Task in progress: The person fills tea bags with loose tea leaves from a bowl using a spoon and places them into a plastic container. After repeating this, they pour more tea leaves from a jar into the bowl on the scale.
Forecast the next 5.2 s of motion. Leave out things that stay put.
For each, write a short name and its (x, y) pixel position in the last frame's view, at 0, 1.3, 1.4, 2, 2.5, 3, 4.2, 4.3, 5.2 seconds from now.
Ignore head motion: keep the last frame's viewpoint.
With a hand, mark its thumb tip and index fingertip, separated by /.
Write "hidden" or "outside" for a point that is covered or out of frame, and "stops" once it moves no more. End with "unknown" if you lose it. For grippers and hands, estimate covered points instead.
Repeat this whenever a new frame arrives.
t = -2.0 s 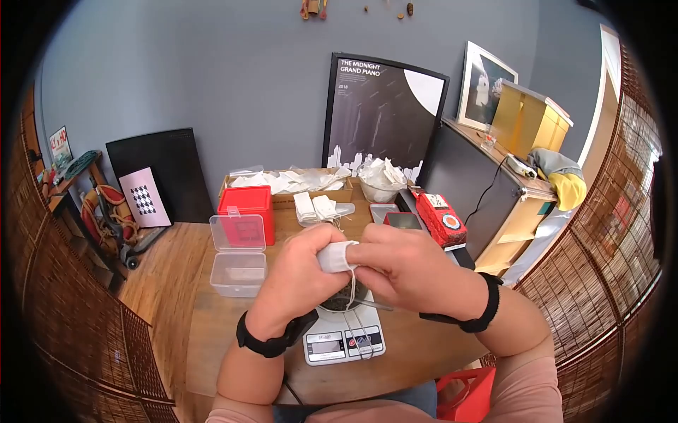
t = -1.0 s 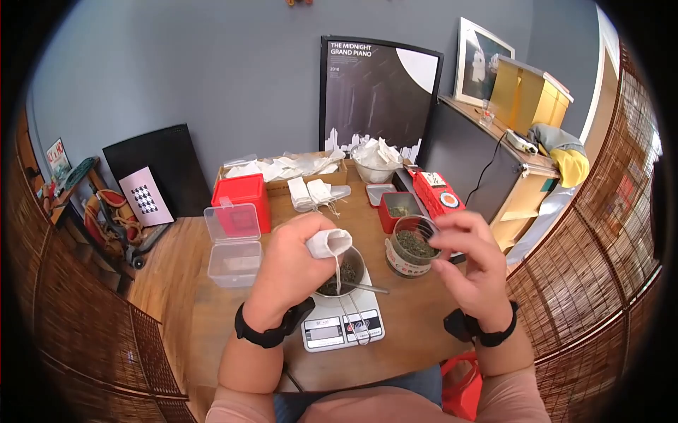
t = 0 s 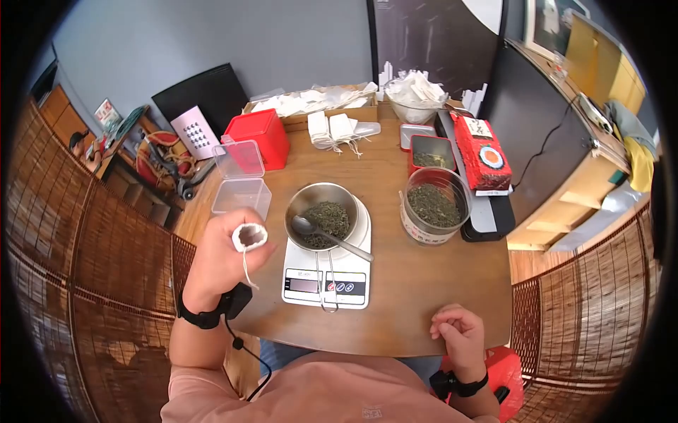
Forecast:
white drawstring tea bag: (249, 237) (197, 272) (194, 272) (175, 281) (174, 289) (179, 293) (184, 293) (184, 293) (189, 295)
left hand: (274, 245)/(259, 242) (210, 280)/(205, 277) (203, 278)/(199, 275) (184, 288)/(179, 282) (184, 296)/(178, 288) (190, 299)/(184, 292) (195, 300)/(190, 295) (195, 300)/(190, 294) (201, 303)/(195, 297)
right hand: (439, 326)/(438, 319) (386, 342)/(381, 327) (349, 355)/(342, 337) (261, 329)/(254, 314) (267, 330)/(262, 309) (268, 326)/(261, 309) (278, 317)/(273, 295) (275, 314)/(271, 292) (324, 203)/(319, 196)

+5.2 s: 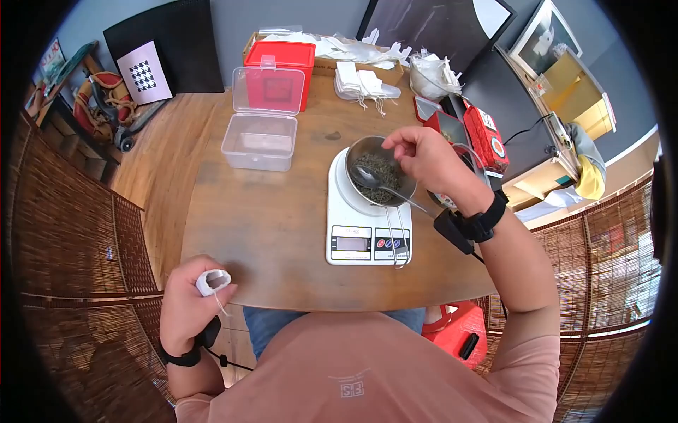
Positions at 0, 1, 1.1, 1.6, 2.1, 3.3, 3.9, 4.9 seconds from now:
white drawstring tea bag: (213, 282) (318, 191) (323, 191) (378, 209) (384, 181) (334, 156) (321, 160) (297, 159)
metal spoon: (392, 191) (392, 191) (392, 191) (392, 191) hidden (399, 194) (425, 162) (443, 179)
left hand: (234, 290)/(223, 284) (332, 203)/(323, 189) (335, 202)/(327, 187) (379, 234)/(381, 216) (384, 196)/(386, 138) (348, 170)/(341, 165) (340, 171)/(333, 169) (318, 169)/(310, 165)
right hand: (400, 160)/(390, 151) (426, 215)/(428, 196) (426, 214)/(429, 192) (413, 231)/(408, 209) (407, 185)/(411, 187) (428, 218)/(425, 200) (432, 172)/(423, 162) (459, 202)/(446, 187)

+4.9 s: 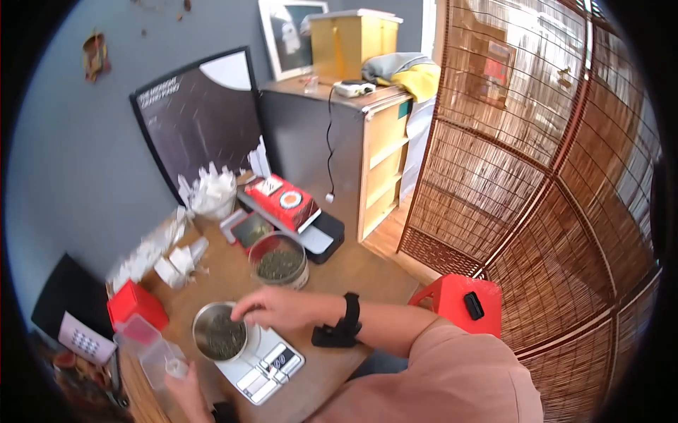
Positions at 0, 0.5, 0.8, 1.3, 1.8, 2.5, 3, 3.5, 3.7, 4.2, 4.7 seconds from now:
white drawstring tea bag: (176, 368) (186, 365) (183, 364) (185, 364) (186, 363) (186, 363) (188, 359) (188, 349) (192, 346) (195, 344) (196, 342)
metal spoon: (233, 314) (224, 316) (217, 311) (222, 339) (233, 320) (236, 320) (231, 312) (225, 305) (215, 301) (212, 305) (211, 305)
left hand: (191, 362)/(185, 364) (199, 360)/(195, 362) (195, 361)/(191, 361) (196, 362)/(193, 364) (197, 361)/(194, 361) (198, 362)/(195, 363) (197, 358)/(194, 357) (197, 352)/(192, 348) (199, 349)/(193, 346) (197, 344)/(189, 341) (199, 343)/(190, 338)
right hand: (251, 322)/(237, 320) (247, 313)/(233, 310) (247, 309)/(232, 303) (246, 341)/(231, 339) (245, 306)/(240, 310) (249, 300)/(243, 306) (250, 287)/(243, 294) (245, 277)/(237, 285) (235, 270)/(228, 278) (226, 276)/(220, 285) (220, 278)/(218, 287)

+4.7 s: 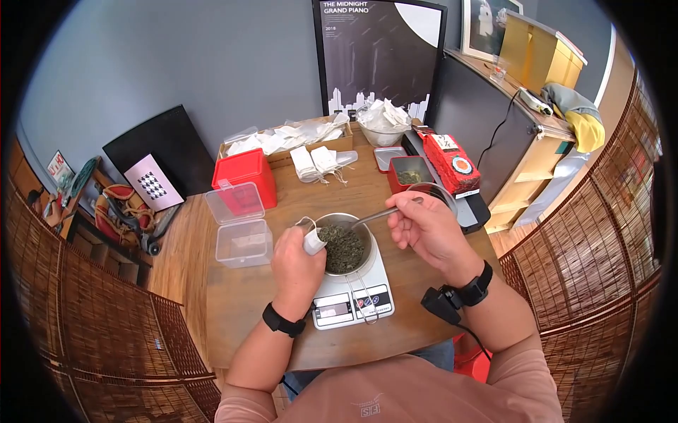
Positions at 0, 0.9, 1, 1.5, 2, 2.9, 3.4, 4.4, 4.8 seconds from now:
metal spoon: (371, 217) (363, 210) (361, 210) (347, 209) (349, 208) (370, 196) (364, 216) (357, 246) hidden
left hand: (316, 245)/(310, 235) (327, 238)/(318, 234) (327, 238)/(318, 235) (332, 235)/(323, 231) (331, 234)/(324, 232) (330, 228)/(321, 231) (331, 232)/(322, 231) (335, 248)/(324, 246) (339, 244)/(329, 243)
right hand: (401, 197)/(390, 203) (380, 191)/(372, 199) (377, 192)/(368, 200) (353, 194)/(349, 201) (357, 195)/(355, 201) (400, 191)/(386, 189) (389, 212)/(374, 206) (386, 248)/(383, 231) (342, 267)/(322, 248)

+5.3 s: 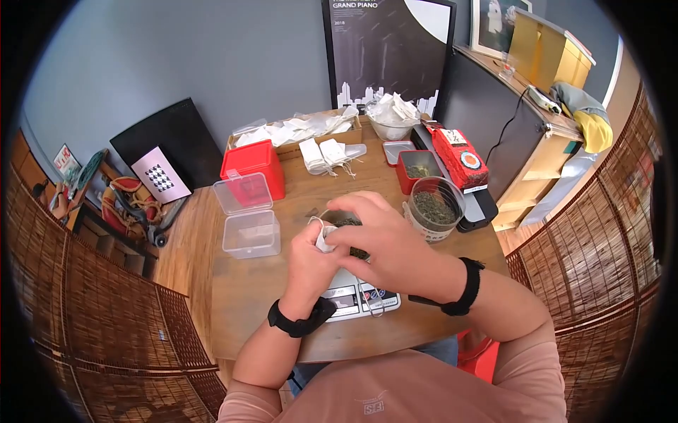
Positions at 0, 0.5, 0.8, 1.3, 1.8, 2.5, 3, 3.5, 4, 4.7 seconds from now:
white drawstring tea bag: (325, 239) (327, 244) (328, 246) (329, 248) (329, 248) (324, 247) (296, 233) (283, 233) (291, 239) (298, 238)
metal spoon: hidden hidden hidden hidden hidden hidden (357, 236) (364, 238) (367, 224) (380, 225)
left hand: (349, 238)/(339, 239) (351, 243)/(342, 237) (352, 244)/(343, 237) (353, 244)/(344, 238) (358, 253)/(349, 236) (349, 245)/(335, 225) (312, 236)/(308, 234) (302, 236)/(295, 239) (307, 242)/(301, 242) (315, 243)/(307, 242)
right hand: (345, 257)/(335, 243) (344, 246)/(345, 241) (346, 244)/(338, 234) (345, 257)/(336, 241) (344, 243)/(331, 234) (337, 248)/(333, 240) (373, 234)/(373, 213) (393, 253)/(393, 236) (381, 228)/(374, 219) (401, 234)/(391, 225)

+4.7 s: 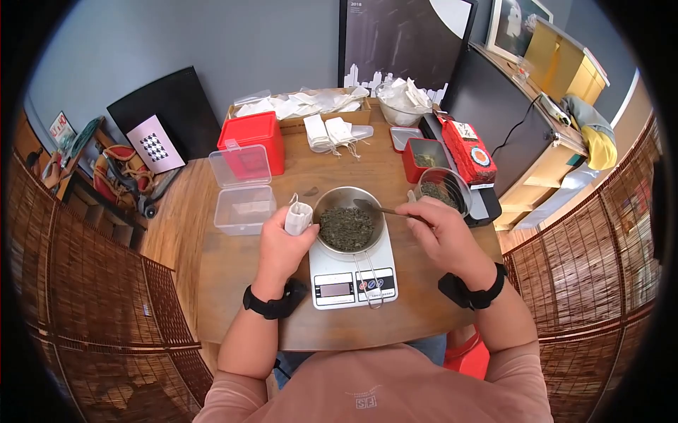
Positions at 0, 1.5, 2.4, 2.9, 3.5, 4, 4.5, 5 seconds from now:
white drawstring tea bag: (298, 218) (292, 209) (320, 213) (330, 216) (333, 218) (336, 216) stops
metal spoon: (390, 211) (394, 213) (406, 189) (404, 191) (392, 189) (400, 189) stops
left hand: (316, 225)/(308, 223) (316, 220)/(306, 218) (333, 222)/(324, 218) (331, 221)/(326, 212) (337, 220)/(332, 209) (339, 219)/(337, 213) (346, 215)/(334, 212) (351, 214)/(337, 213)
right hand: (411, 224)/(401, 213) (429, 202)/(416, 204) (457, 176)/(441, 177) (449, 173)/(430, 178) (430, 164)/(415, 172) (432, 166)/(418, 173) (431, 161)/(417, 171) (416, 168)/(407, 176)

